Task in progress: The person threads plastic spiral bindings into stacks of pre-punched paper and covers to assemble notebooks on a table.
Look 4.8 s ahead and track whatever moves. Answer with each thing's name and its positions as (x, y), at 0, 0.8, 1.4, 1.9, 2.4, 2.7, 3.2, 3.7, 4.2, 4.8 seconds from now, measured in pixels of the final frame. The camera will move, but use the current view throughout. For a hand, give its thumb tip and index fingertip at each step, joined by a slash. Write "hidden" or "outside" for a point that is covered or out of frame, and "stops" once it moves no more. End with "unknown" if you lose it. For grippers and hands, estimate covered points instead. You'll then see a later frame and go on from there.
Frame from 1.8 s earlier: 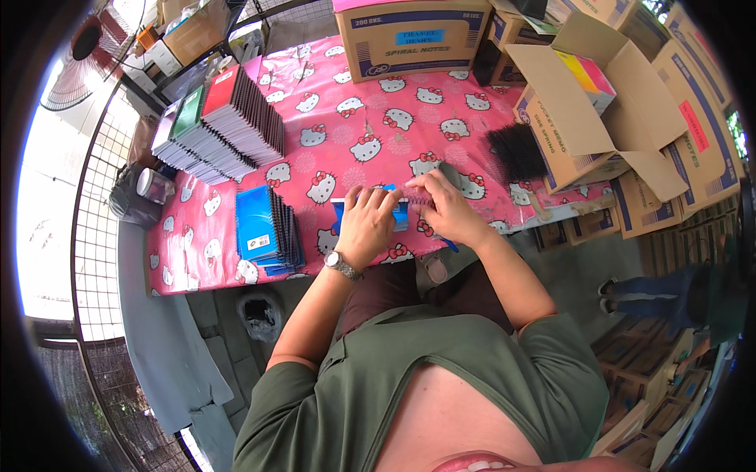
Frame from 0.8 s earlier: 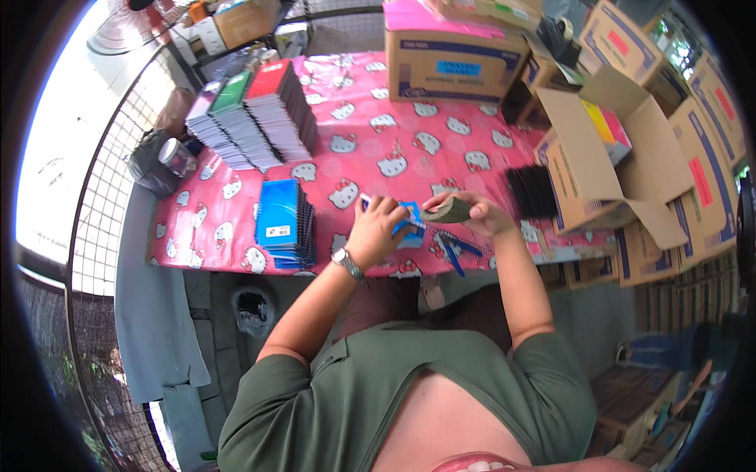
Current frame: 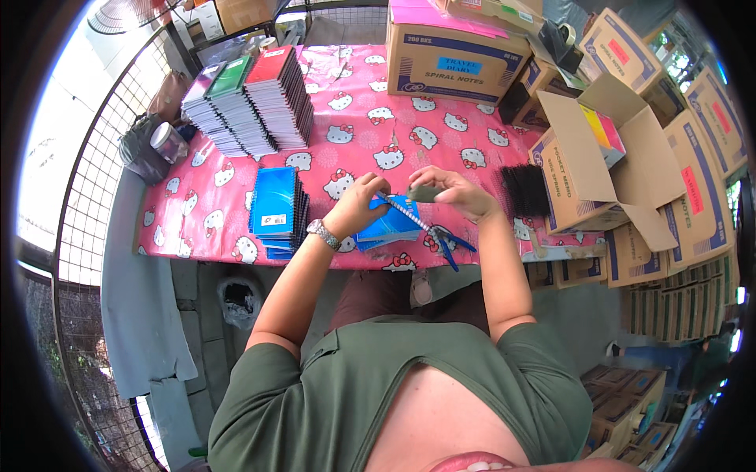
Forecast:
blue notebook: (399, 215) (405, 194) (401, 193) (403, 202) (393, 194) (385, 198) (385, 194) (388, 187) (277, 175) (269, 193)
blue notebook: (380, 228) (380, 228) (380, 228) (380, 228) (380, 228) (380, 228) (380, 228) (380, 228) (380, 228) (394, 211)
blue-handled pliers: (446, 242) (446, 242) (462, 243) (428, 250) (405, 241) (404, 232) (392, 227) (374, 219) (445, 225) (446, 238)
olive green rubber pad: (424, 191) (457, 197) stops
thin black spiral coil: (404, 210) (409, 180) (402, 179) (408, 180) (393, 175) (383, 178) (387, 174) (387, 174) hidden hidden
left hand: (385, 206)/(387, 191) (380, 186)/(376, 192) (384, 195)/(377, 183) (385, 196)/(375, 184) (384, 192)/(371, 192) (371, 188)/(361, 190) (367, 195)/(357, 189) (363, 196)/(358, 195) (255, 186)/(249, 184) (397, 236)/(398, 224)
right hand: (436, 207)/(416, 191) (444, 235)/(462, 214) (444, 240)/(457, 223) (420, 237)/(433, 211) (408, 233)/(413, 211) (404, 230)/(408, 208) (392, 227)/(395, 204) (375, 227)/(380, 197) (437, 227)/(445, 213) (507, 193)/(507, 183)

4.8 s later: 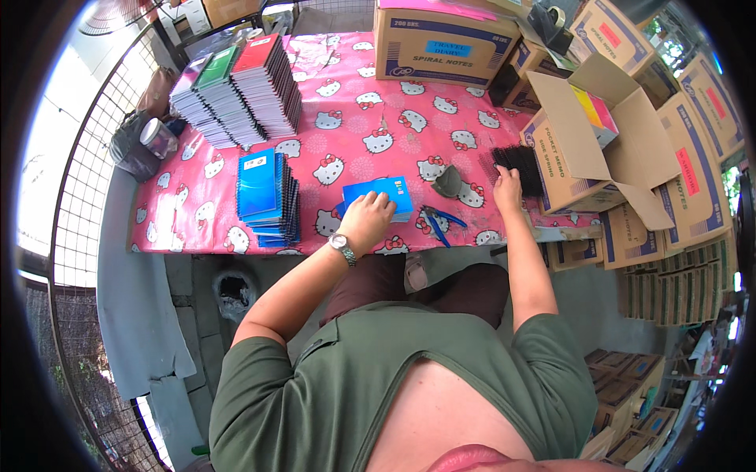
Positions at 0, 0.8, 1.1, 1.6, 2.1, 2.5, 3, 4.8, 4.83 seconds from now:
blue notebook: (383, 194) (394, 202) (397, 199) (393, 197) (396, 198) (393, 196) (392, 197) (254, 184) (254, 184)
olive green rubber pad: (446, 182) (446, 182) (446, 182) (438, 184) (431, 191) (422, 180) (435, 171) (454, 183) (454, 183)
thin black spiral coil: hidden (418, 192) (423, 190) (415, 192) (409, 200) (401, 192) (398, 180) hidden hidden
left hand: (387, 221)/(388, 209) (394, 190)/(389, 182) (404, 197)/(405, 182) (394, 194)/(392, 182) (401, 207)/(398, 188) (378, 190)/(379, 171) (380, 182)/(375, 167) (295, 153)/(293, 132) (312, 162)/(311, 143)
right hand: (498, 177)/(498, 167) (428, 190)/(415, 183) (426, 194)/(427, 174) (436, 196)/(437, 178) (428, 204)/(409, 185) (424, 192)/(409, 177) (425, 182)/(434, 165) (493, 180)/(501, 176) (492, 182)/(501, 178)

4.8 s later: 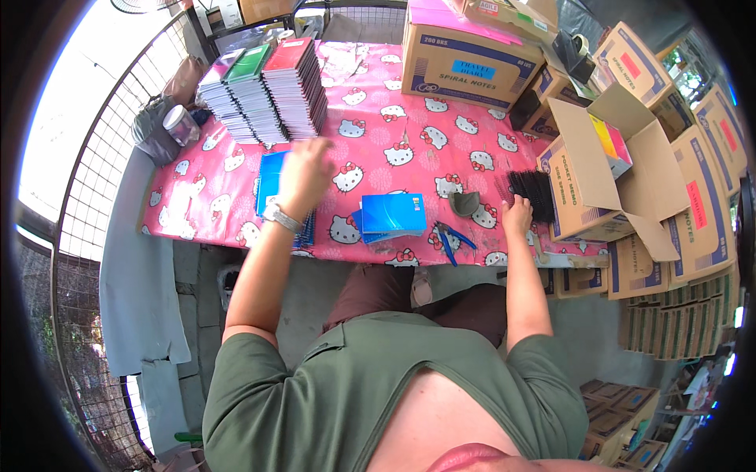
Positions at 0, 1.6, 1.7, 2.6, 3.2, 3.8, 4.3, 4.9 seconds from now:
blue notebook: (393, 214) (405, 210) (410, 211) (403, 213) (401, 210) (405, 197) (409, 192) (291, 159)
blue-handled pliers: (449, 238) (449, 238) (449, 238) (449, 238) (449, 238) (425, 223) (396, 213) (441, 228)
olive green rubber pad: (465, 203) (465, 203) (465, 203) (436, 198) (464, 194) stops
thin black spiral coil: hidden (428, 208) (431, 210) (410, 209) (408, 194) (407, 179) (408, 179) hidden
left hand: (332, 168)/(333, 149) (416, 221)/(418, 206) (416, 222)/(419, 208) (390, 207)/(393, 191) (388, 195)/(387, 183) (387, 191)/(381, 182) (378, 194)/(379, 187) (279, 176)/(271, 172)
right hand: (505, 203)/(514, 200) (439, 201)/(440, 190) (446, 196)/(452, 188) (443, 217)/(426, 195) (454, 197)/(471, 180) (420, 234)/(429, 211) (397, 224)/(401, 199) (431, 234)/(441, 217)

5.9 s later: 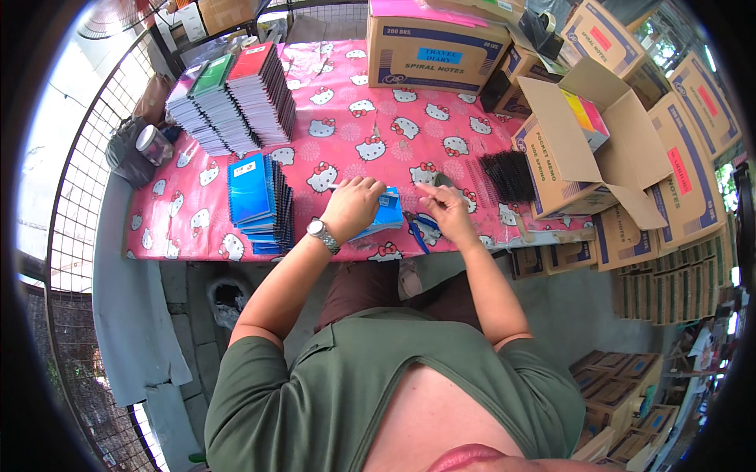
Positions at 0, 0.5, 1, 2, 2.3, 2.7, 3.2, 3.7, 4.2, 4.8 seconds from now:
blue notebook: (385, 206) (386, 206) (387, 207) (384, 209) (386, 209) (376, 209) (384, 208) (386, 194) stops
blue-handled pliers: (417, 227) (417, 227) (417, 227) (417, 227) (417, 227) (417, 227) (417, 227) (417, 227) (415, 215) (360, 215)
olive green rubber pad: (443, 181) (443, 181) (443, 181) (406, 206) (417, 200) (405, 194) (401, 190) (436, 185) stops
thin black spiral coil: (412, 196) (407, 198) (409, 199) (396, 211) (396, 210) (385, 202) (388, 198) (386, 179) stops
left hand: (377, 204)/(381, 193) (390, 199)/(385, 190) (392, 202)/(391, 190) (389, 221)/(382, 202) (393, 219)/(384, 195) (366, 202)/(367, 187) (373, 200)/(374, 184) (367, 185)/(365, 174) (362, 186)/(353, 179) (351, 192)/(353, 184)
right hand: (426, 199)/(422, 187) (417, 202)/(416, 195) (420, 202)/(416, 194) (422, 209)/(399, 203) (420, 208)/(404, 198) (411, 202)/(396, 190) (416, 194)/(394, 180) (428, 192)/(440, 174) (412, 227)/(424, 202) (372, 228)/(377, 196)

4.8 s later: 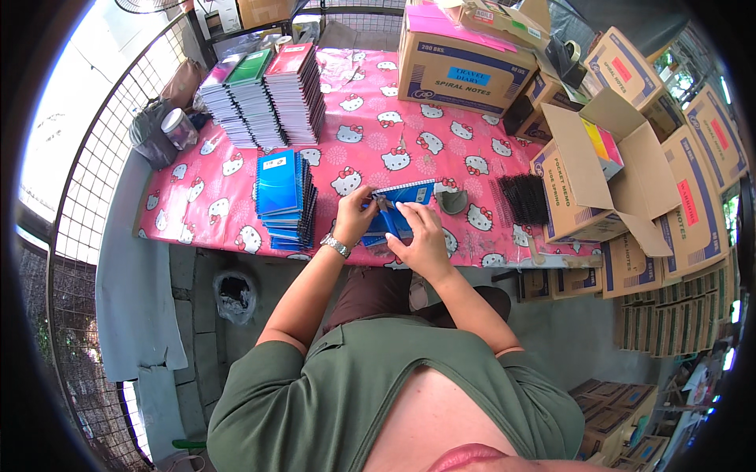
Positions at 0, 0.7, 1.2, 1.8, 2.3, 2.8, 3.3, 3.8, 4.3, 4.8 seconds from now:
blue notebook: (406, 201) (279, 183) stops
blue notebook: hidden (389, 215) (392, 211) (405, 216) (400, 213) (404, 215) (409, 218) (407, 217) (407, 219) (404, 199)
blue-handled pliers: (391, 217) (444, 237) (452, 242) (452, 242) (452, 242) (452, 242) (452, 242) (452, 242) (452, 242) (441, 241)
olive green rubber pad: (452, 202) (452, 202) (452, 202) (452, 202) (452, 202) (445, 198) (446, 212) (431, 200) (434, 201) (450, 195)
thin black spiral coil: hidden hidden hidden (425, 206) (423, 209) (428, 210) (425, 224) (418, 212) (417, 212) (405, 184)
left hand: (373, 198)/(376, 191) (287, 147)/(286, 131) (399, 238)/(399, 228) (409, 209)/(406, 200) (408, 214)/(414, 201) (410, 222)/(410, 209) (412, 225)/(412, 207) (399, 210)/(399, 198) (401, 211)/(401, 196) (382, 194)/(379, 190)
right hand: (392, 235)/(401, 204) (444, 238)/(452, 223) (501, 201)/(504, 198) (429, 208)/(428, 199) (424, 220)/(424, 202) (441, 198)/(451, 185) (454, 216)/(435, 204) (431, 210)/(419, 199) (439, 207)/(423, 191) (441, 251)/(453, 233)

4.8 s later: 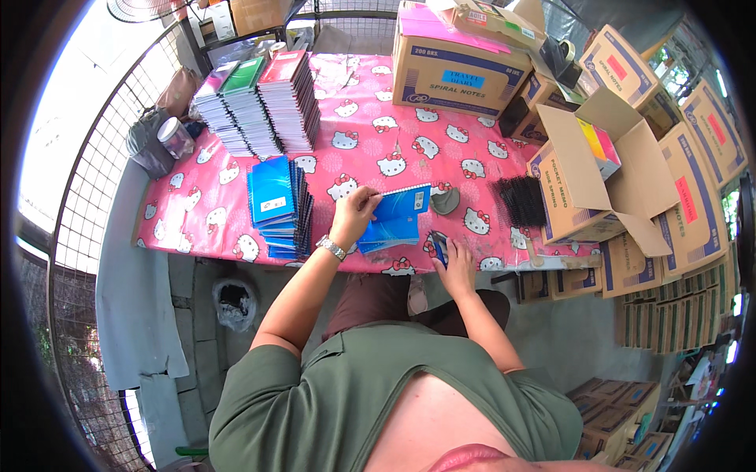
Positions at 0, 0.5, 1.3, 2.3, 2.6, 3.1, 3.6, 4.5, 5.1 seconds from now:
blue notebook: (402, 205) (404, 204) (267, 188) stops
blue-handled pliers: (439, 247) (392, 225) (447, 248) stops
olive green rubber pad: (445, 201) (445, 201) (445, 201) (445, 201) (445, 201) (445, 201) (426, 209) (416, 204) (411, 205)
thin black spiral coil: hidden hidden hidden (423, 211) (422, 215) (422, 223) (399, 220) (412, 214) (410, 216)
left hand: (379, 200)/(376, 197) (378, 205)/(378, 201) (250, 210)/(240, 209) (405, 217)/(402, 207) (406, 219)/(403, 209) (407, 229)/(409, 214) (393, 228)/(390, 211) (386, 214)/(389, 202) (388, 213)/(386, 201)
right hand: (440, 257)/(452, 238) (392, 240)/(401, 211) (466, 218)/(475, 215) (430, 216)/(428, 207) (428, 222)/(424, 214) (421, 223)/(422, 206) (426, 217)/(416, 206) (424, 212)/(410, 201) (421, 215)/(410, 198)

